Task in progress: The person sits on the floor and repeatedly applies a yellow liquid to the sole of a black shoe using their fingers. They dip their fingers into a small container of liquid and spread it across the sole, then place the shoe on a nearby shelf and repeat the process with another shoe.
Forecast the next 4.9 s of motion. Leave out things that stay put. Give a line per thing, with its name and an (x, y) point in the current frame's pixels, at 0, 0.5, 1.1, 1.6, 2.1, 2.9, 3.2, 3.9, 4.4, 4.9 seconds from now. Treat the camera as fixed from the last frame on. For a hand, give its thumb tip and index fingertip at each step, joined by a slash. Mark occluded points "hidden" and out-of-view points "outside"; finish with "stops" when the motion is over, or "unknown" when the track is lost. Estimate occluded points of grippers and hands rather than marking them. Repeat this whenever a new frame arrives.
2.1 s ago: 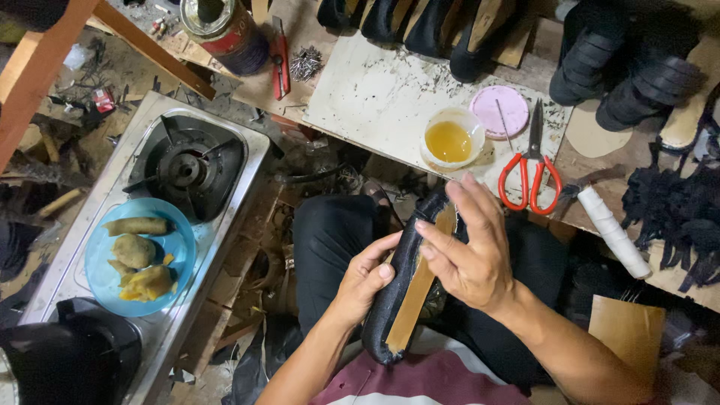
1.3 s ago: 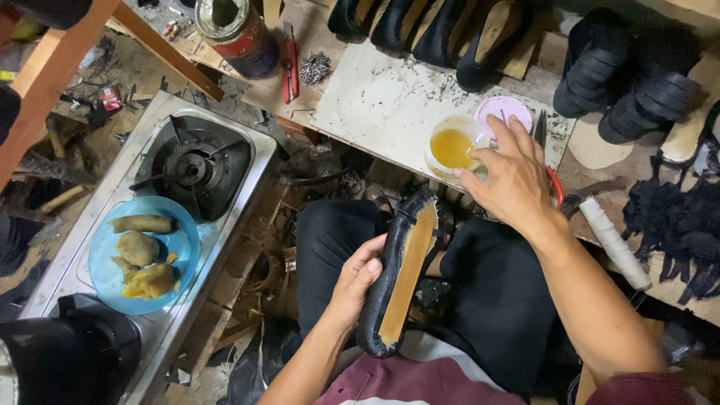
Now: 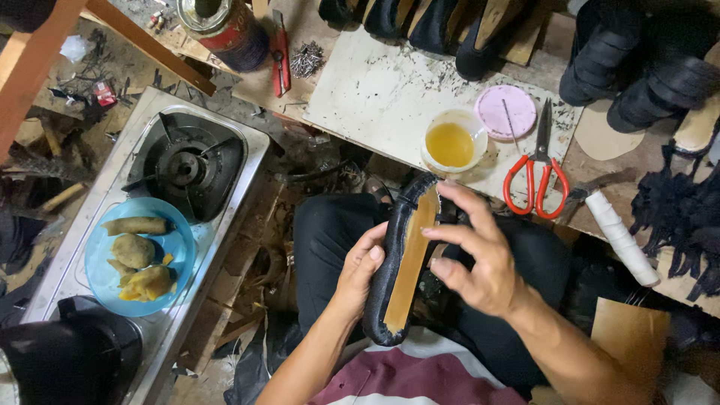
black shoe with tan sole: (404, 259) (414, 245) (417, 249) (407, 241) (353, 246) (382, 272) (380, 266) (383, 265) (385, 266) (392, 264)
left hand: (378, 248)/(397, 224) (385, 241)/(400, 211) (388, 232)/(409, 215) (373, 231)/(394, 207) (320, 226)/(357, 213) (353, 243)/(397, 226) (354, 243)/(379, 217) (359, 240)/(383, 217) (362, 240)/(387, 218) (370, 237)/(395, 215)
right hand: (434, 262)/(429, 231) (414, 340)/(395, 299) (411, 337)/(395, 316) (419, 350)/(404, 321) (427, 320)/(448, 267) (459, 225)/(463, 195) (459, 186)/(474, 157) (436, 182)/(459, 141) (442, 177)/(454, 142) (434, 188)/(453, 153)

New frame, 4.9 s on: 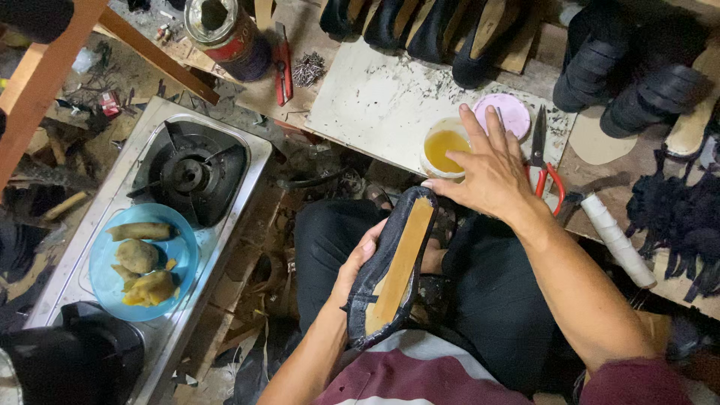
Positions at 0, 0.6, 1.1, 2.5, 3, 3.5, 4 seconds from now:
right hand: (433, 193)/(451, 159) (454, 169)/(474, 169) (453, 187)/(462, 187) (452, 187)/(460, 175) (442, 187)/(463, 153) (435, 189)/(460, 160) (461, 170)/(477, 170)

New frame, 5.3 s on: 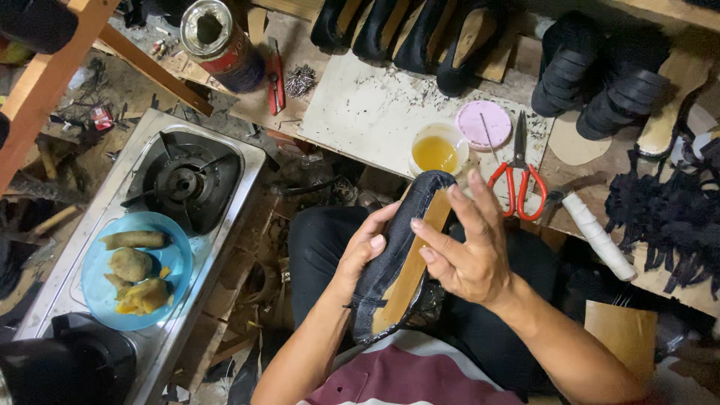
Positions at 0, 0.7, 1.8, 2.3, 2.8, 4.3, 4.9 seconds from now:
black shoe with tan sole: (403, 255) (401, 260) (381, 264) (378, 260) (389, 263) (392, 231) (401, 229)
left hand: (379, 240)/(402, 207) (379, 246)/(404, 210) (356, 242)/(380, 215) (352, 241)/(377, 211) (366, 250)/(384, 216) (365, 231)/(376, 188) (378, 225)/(385, 186)
right hand: (425, 245)/(415, 223) (431, 248)/(422, 227) (425, 164)/(442, 142) (432, 169)/(451, 170) (415, 215)/(412, 191) (422, 223)/(412, 206) (400, 261)/(394, 239)

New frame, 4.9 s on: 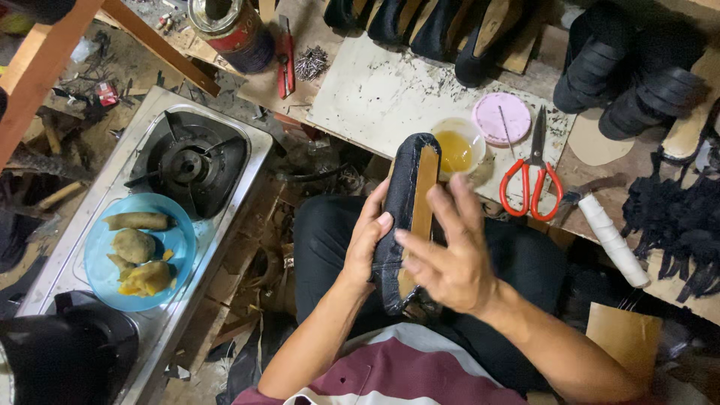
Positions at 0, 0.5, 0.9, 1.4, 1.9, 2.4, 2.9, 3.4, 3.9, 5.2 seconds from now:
black shoe with tan sole: (408, 224) (410, 228) (389, 213) (385, 222) (383, 223) (383, 222) (399, 220) (403, 226) (405, 229) (386, 227)
left hand: (386, 218)/(394, 178) (391, 219)/(399, 186) (366, 213)/(366, 174) (351, 224)/(372, 186) (347, 221)/(376, 183) (352, 214)/(373, 184) (372, 210)/(390, 183) (380, 215)/(395, 189) (381, 213)/(398, 197) (378, 222)/(358, 184)
right hand: (407, 256)/(401, 234) (400, 280)/(394, 261) (431, 261)/(428, 223) (429, 180)/(447, 152) (431, 169)/(447, 134) (446, 163)/(468, 175) (398, 295)/(382, 270) (404, 291)/(393, 272) (395, 299)/(383, 277) (450, 178)/(463, 153)

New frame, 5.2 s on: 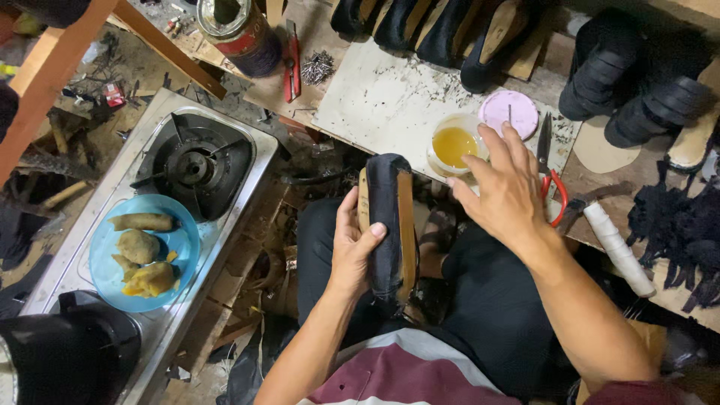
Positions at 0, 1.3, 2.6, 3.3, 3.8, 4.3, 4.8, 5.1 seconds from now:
black shoe with tan sole: (389, 232) (401, 252) (389, 231) (402, 276) (382, 236) (394, 216) (408, 221) (409, 219)
left hand: (382, 226)/(362, 189) (391, 227)/(399, 202) (368, 219)/(368, 185) (324, 242)/(406, 254) (341, 253)/(371, 215) (359, 234)/(377, 197) (375, 246)/(389, 200) (379, 239)/(390, 200)
right hand: (454, 184)/(468, 159) (419, 237)/(416, 199) (438, 243)/(430, 206) (472, 249)/(447, 189) (437, 178)/(456, 156) (451, 228)/(450, 229) (415, 254)/(404, 231) (403, 316)/(387, 297)

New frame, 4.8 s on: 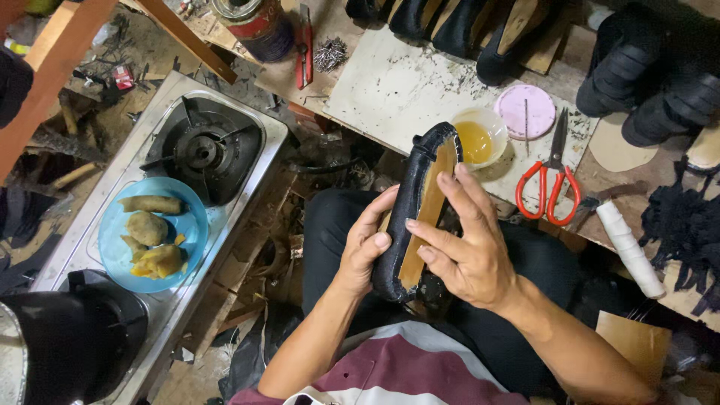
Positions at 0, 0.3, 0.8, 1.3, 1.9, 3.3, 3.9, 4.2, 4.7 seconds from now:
black shoe with tan sole: (417, 213) (418, 211) (420, 221) (393, 220) (389, 231) (417, 239) (415, 240) (408, 230) (411, 240)
left hand: (384, 237)/(398, 192) (387, 230)/(399, 192) (385, 222)/(407, 198) (349, 234)/(381, 199) (347, 245)/(375, 211) (373, 252)/(403, 214) (367, 256)/(402, 217) (365, 245)/(395, 210) (369, 257)/(397, 216)
right hand: (423, 246)/(413, 223) (409, 307)/(394, 287) (413, 302)/(403, 282) (464, 194)/(471, 175) (462, 157)/(483, 155) (453, 233)/(441, 202) (459, 220)/(456, 189) (406, 291)/(404, 267) (447, 219)/(441, 194)

